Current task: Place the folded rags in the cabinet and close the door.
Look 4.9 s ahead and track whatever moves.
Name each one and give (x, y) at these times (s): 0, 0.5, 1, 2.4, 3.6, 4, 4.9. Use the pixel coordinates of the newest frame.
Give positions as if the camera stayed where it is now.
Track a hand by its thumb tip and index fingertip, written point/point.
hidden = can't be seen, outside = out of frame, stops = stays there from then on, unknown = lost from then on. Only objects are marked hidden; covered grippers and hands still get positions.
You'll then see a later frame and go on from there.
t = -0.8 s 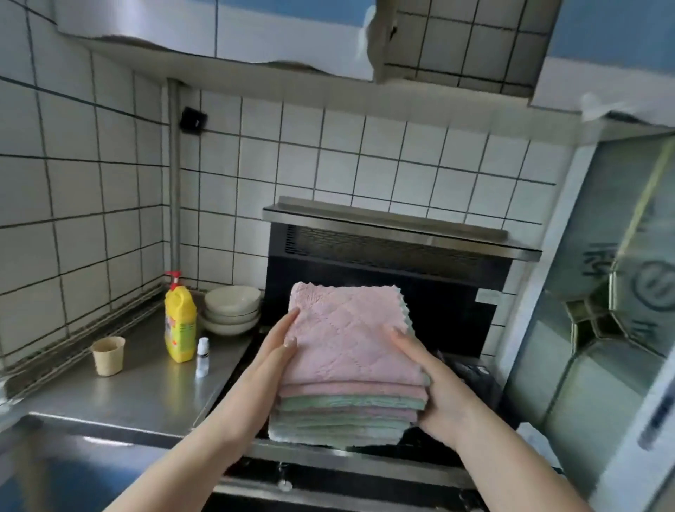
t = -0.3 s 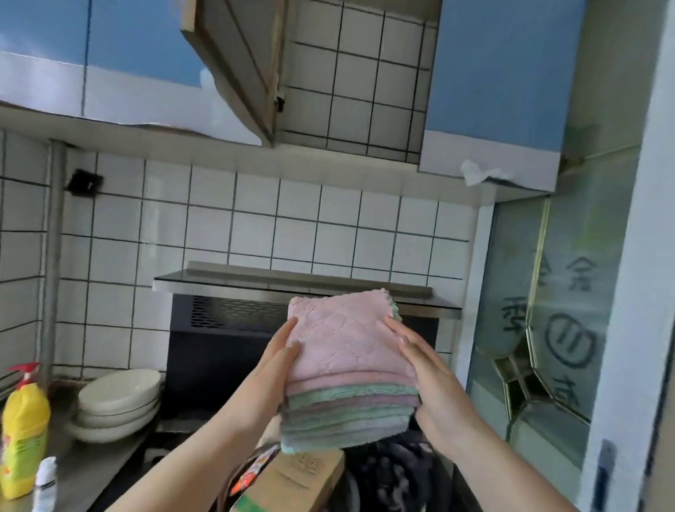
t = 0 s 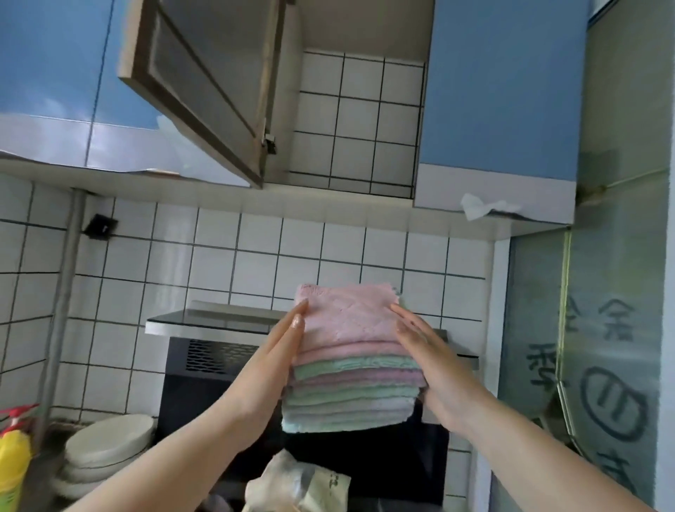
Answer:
stack of folded pink and green rags: (350, 357) (355, 235) (340, 159) (333, 168) (321, 172) (320, 166) (320, 166)
blue cabinet door with pale lower strip: (206, 74) (206, 74) (206, 74) (206, 74) (206, 74) (206, 74) (219, 47)
left hand: (304, 311)/(314, 292) (345, 192)/(334, 182) (341, 128)/(344, 131) (328, 166)/(333, 134) (307, 165)/(317, 148) (278, 227)/(279, 208) (239, 189)/(214, 158)
right hand: (396, 320)/(381, 297) (378, 207)/(381, 192) (353, 132)/(356, 127) (338, 163)/(361, 135) (338, 179)/(331, 167) (327, 246)/(314, 213) (293, 228)/(278, 188)

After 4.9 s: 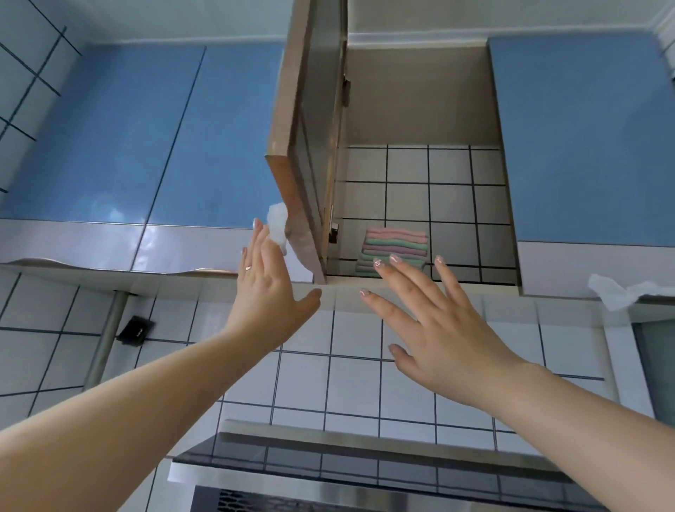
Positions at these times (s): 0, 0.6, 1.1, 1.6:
blue cabinet door with pale lower strip: (311, 121) (418, 145) (404, 160) (400, 165)
left hand: (314, 291)/(284, 254) (439, 309)/(448, 250) (439, 316)/(453, 266) (436, 316)/(450, 270)
right hand: (394, 342)/(370, 287) (506, 344)/(487, 285) (475, 332)/(473, 282) (468, 331)/(466, 284)

